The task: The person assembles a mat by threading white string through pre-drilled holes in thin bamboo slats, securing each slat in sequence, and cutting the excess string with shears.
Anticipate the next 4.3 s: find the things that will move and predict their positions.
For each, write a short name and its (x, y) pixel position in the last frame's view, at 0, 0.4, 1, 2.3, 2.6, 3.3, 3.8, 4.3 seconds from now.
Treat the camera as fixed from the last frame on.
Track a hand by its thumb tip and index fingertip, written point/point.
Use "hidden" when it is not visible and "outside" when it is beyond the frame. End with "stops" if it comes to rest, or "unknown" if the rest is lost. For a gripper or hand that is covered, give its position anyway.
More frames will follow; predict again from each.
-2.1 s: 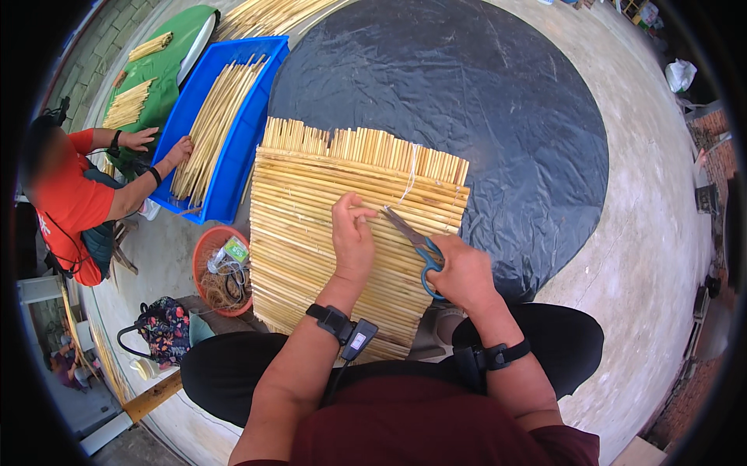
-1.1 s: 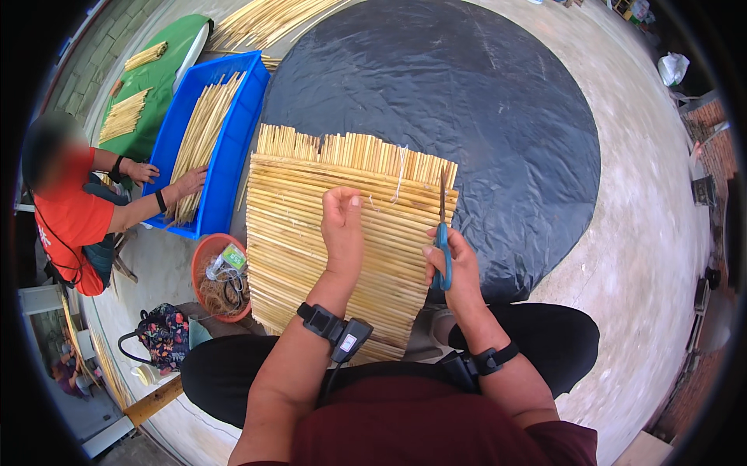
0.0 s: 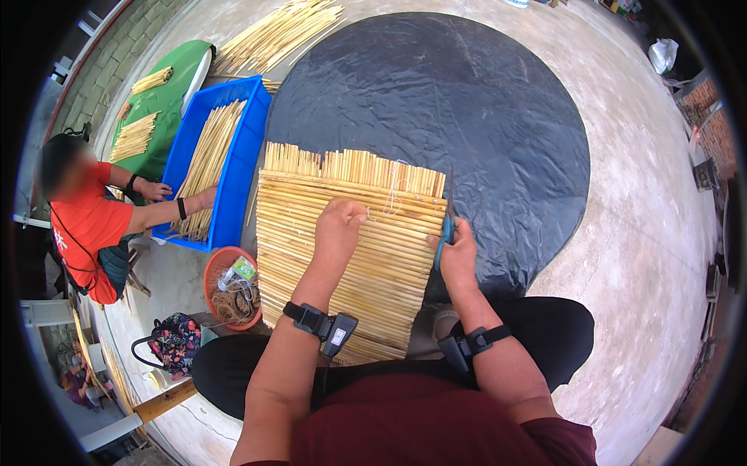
teal-handled shears: (447, 225) (447, 221) (448, 221) (445, 224) (447, 223) (379, 267) (376, 260) (478, 211)
long white string with needle: (391, 196) (390, 195) (388, 196) (385, 206) (387, 206) (377, 206) stops
left hand: (365, 215)/(363, 208) (390, 217)/(383, 216) (382, 222)/(378, 223) (363, 230)/(363, 225) (377, 226)/(376, 225) (353, 231)/(351, 228) (355, 231)/(351, 230) (364, 217)/(357, 208)
right hand: (429, 237)/(442, 222) (429, 239)/(442, 223) (431, 240)/(442, 223) (431, 239)/(442, 222) (430, 241)/(443, 224) (377, 280)/(381, 287) (367, 280)/(377, 277) (468, 231)/(492, 212)

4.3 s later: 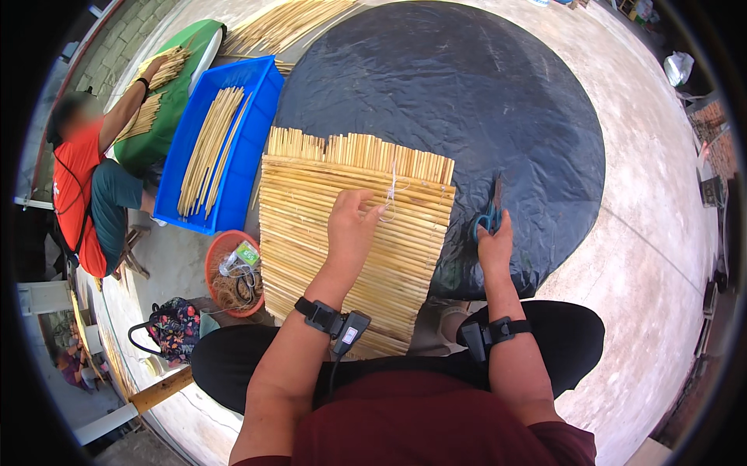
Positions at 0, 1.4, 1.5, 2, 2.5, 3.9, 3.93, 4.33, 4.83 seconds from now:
bamboo slat mat: (351, 234) (351, 234) (352, 234) (347, 234) (345, 236) (330, 260) stops
teal-handled shears: (494, 207) (478, 206) stops
long white string with needle: (391, 193) (395, 199) (396, 196) (393, 193) (387, 194) (241, 433) (255, 433) (256, 367) (295, 285)
left hand: (376, 206)/(368, 197) (375, 192)/(358, 197) (393, 197)/(376, 203) (390, 202)/(383, 210) (374, 203)/(367, 215) unknown
right hand: (482, 226)/(506, 209) (428, 235)/(430, 224) (426, 234)/(430, 224) (427, 236)/(431, 226) (427, 236)/(431, 224) (450, 218)/(469, 197) (457, 214)/(477, 191) (340, 362)/(325, 346) (305, 282)/(308, 279)

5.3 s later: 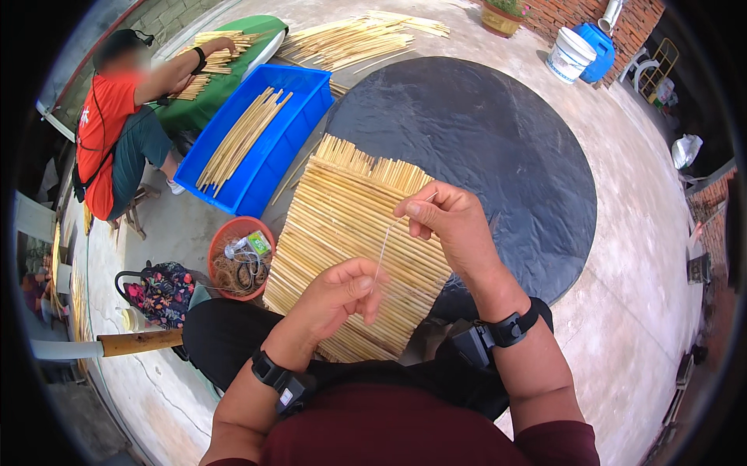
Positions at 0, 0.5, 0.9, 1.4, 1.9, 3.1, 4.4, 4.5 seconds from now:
long white string with needle: (385, 241) (446, 219) (459, 275) (414, 292) (399, 290) (427, 256) (384, 298) (377, 297)
left hand: (359, 263)/(387, 266) (354, 296)/(351, 303) (368, 295)/(366, 300) (407, 287)/(410, 296) (366, 299)/(370, 304) (350, 312)/(349, 317) (369, 294)/(368, 299) (369, 293)/(368, 296)
right hand: (403, 209)/(402, 215) (527, 140)/(512, 152) (506, 240)/(505, 240) (412, 283)/(411, 291) (408, 279)/(409, 279) (477, 182)/(474, 186) (393, 291)/(376, 272) (382, 305)/(364, 277)

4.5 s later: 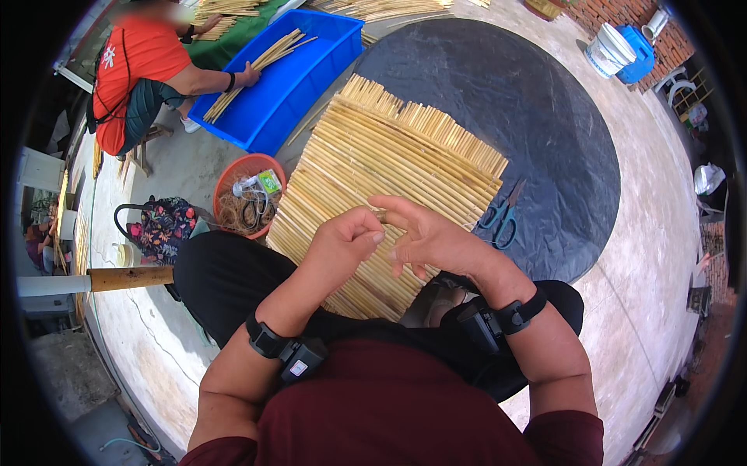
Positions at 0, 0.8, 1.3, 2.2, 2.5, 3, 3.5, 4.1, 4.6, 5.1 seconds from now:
bamboo slat mat: (383, 197) (383, 197) (383, 197) (383, 197) (383, 197) (383, 197) (362, 185) (221, 231) (227, 232) (227, 225)
long white string with needle: (390, 236) (390, 229) (409, 249) (483, 198) (492, 216) (483, 198) (487, 177) (448, 203) (448, 235) (448, 235)
left hand: (381, 234)/(380, 236) (397, 244)/(377, 197) (405, 252)/(403, 252) (425, 182)/(429, 172) (429, 180)/(428, 177) (405, 189)/(407, 181) (453, 236)/(406, 165) (186, 265)/(168, 237) (176, 265)/(164, 241) (169, 294)/(169, 257)
right hand: (395, 246)/(378, 214) (395, 226)/(401, 238) (410, 244)/(408, 253) (498, 180)/(493, 186) (521, 172)/(515, 176) (488, 189)/(484, 194) (504, 174)/(494, 178) (507, 115)/(498, 123) (484, 163)/(482, 143) (500, 208)/(525, 201)

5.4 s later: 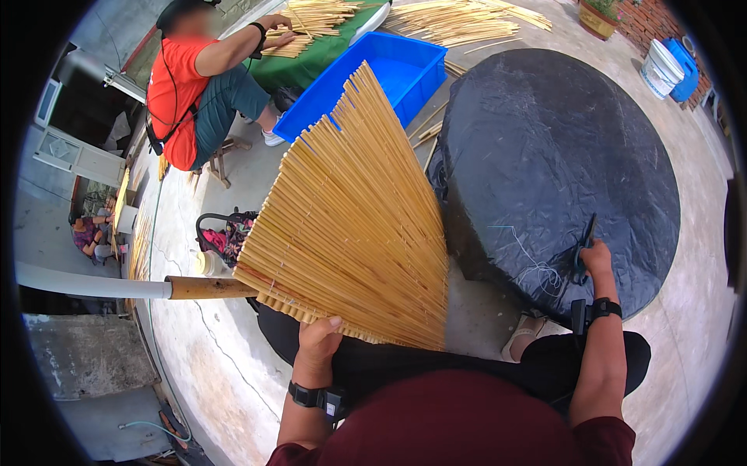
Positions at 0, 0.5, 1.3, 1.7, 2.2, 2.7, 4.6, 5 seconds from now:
bamboo slat mat: (356, 227) (338, 226) (336, 229) (338, 229) (470, 197) (510, 209) (508, 213) (508, 215)
teal-handled shears: (585, 242) (392, 264) (379, 264) (383, 248) (527, 243) (642, 261) (560, 308) (554, 307)
left hand: (331, 321)/(330, 279) (323, 319)/(321, 274) (321, 315)/(318, 270) (319, 309)/(316, 269) (494, 330)/(462, 230) (524, 215)/(535, 159) (573, 196)/(587, 166) (570, 197)/(584, 167)
right hand: (581, 253)/(591, 238) (400, 298)/(408, 259) (379, 292)/(387, 256) (380, 280)/(381, 249) (460, 319)/(530, 219) (610, 272)/(640, 240) (553, 335)/(552, 313) (543, 332)/(545, 307)

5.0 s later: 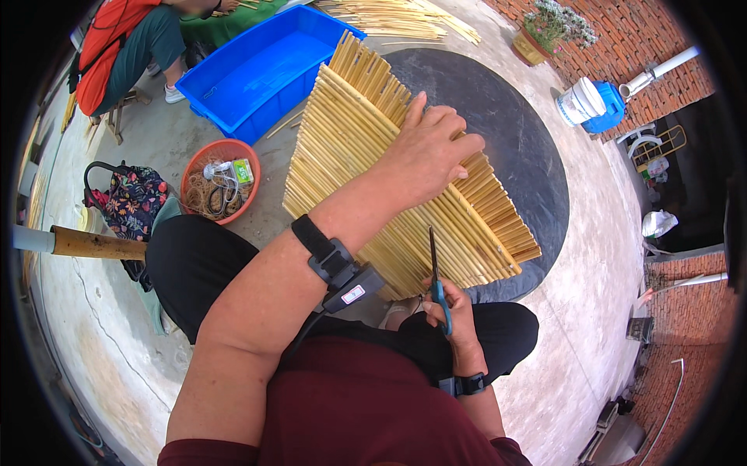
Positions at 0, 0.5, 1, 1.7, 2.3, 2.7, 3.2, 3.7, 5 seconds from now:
bamboo slat mat: (392, 186) (399, 187) (399, 195) (403, 197) (386, 192) (398, 200) (409, 208) (388, 207) (368, 204)
teal-handled shears: (437, 282) (611, 334) (571, 282) (573, 276) (564, 279) (589, 292) (616, 285) (558, 257) (526, 217)
short white string scrap: hidden hidden hidden (399, 224) (382, 233) (397, 234) (406, 228) hidden hidden
left hand: (460, 173)/(478, 147) (455, 165)/(478, 140) (404, 229)/(403, 210) (393, 229)/(388, 234) (378, 243)/(377, 248) (385, 238)/(387, 244) (382, 209)/(379, 214) (420, 201)/(425, 178) (383, 249)/(392, 225)
right hand: (425, 306)/(426, 283) (464, 303)/(504, 288) (468, 264)/(500, 251) (473, 263)/(501, 248) (466, 273)/(493, 253) (485, 272)/(507, 257) (490, 273)/(524, 259) (494, 267)/(514, 257) (411, 250)/(412, 247)

